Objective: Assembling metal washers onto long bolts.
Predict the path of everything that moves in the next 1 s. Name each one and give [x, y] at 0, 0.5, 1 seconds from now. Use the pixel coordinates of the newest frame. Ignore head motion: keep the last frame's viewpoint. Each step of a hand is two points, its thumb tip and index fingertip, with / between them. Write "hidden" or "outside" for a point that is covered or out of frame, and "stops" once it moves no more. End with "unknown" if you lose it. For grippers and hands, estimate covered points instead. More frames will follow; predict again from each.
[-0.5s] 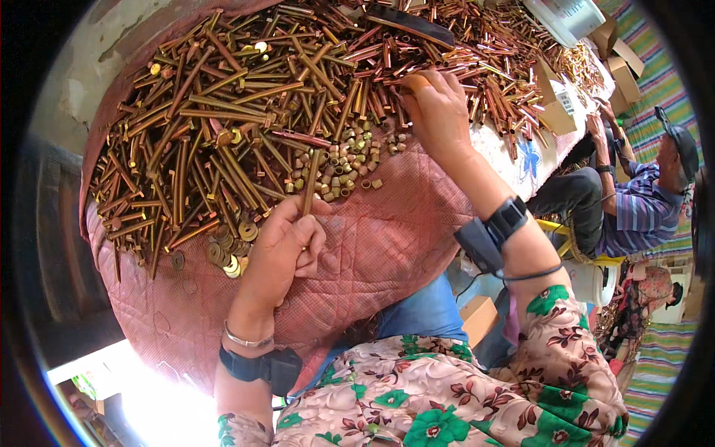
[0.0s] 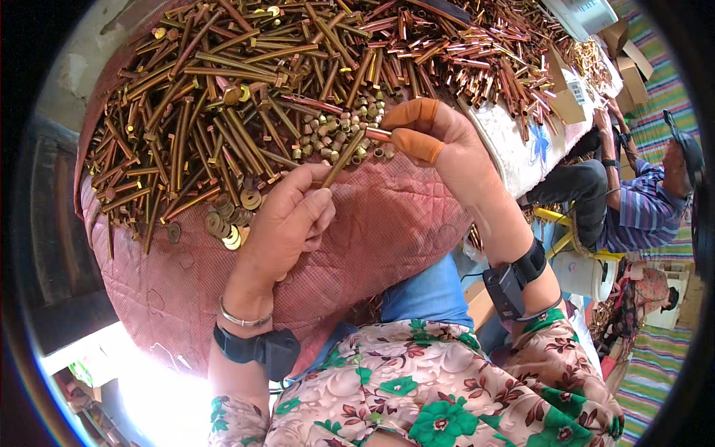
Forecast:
long brass-colored bolt: [343, 160] [368, 209] [368, 208]
copper-colored metal sleeve: [381, 135] [405, 190] [374, 205]
left hand: [326, 192]/[340, 177] [349, 226]/[365, 220] [345, 215]/[353, 207]
right hand: [396, 137]/[388, 120] [424, 178]/[411, 171] [392, 165]/[384, 157]

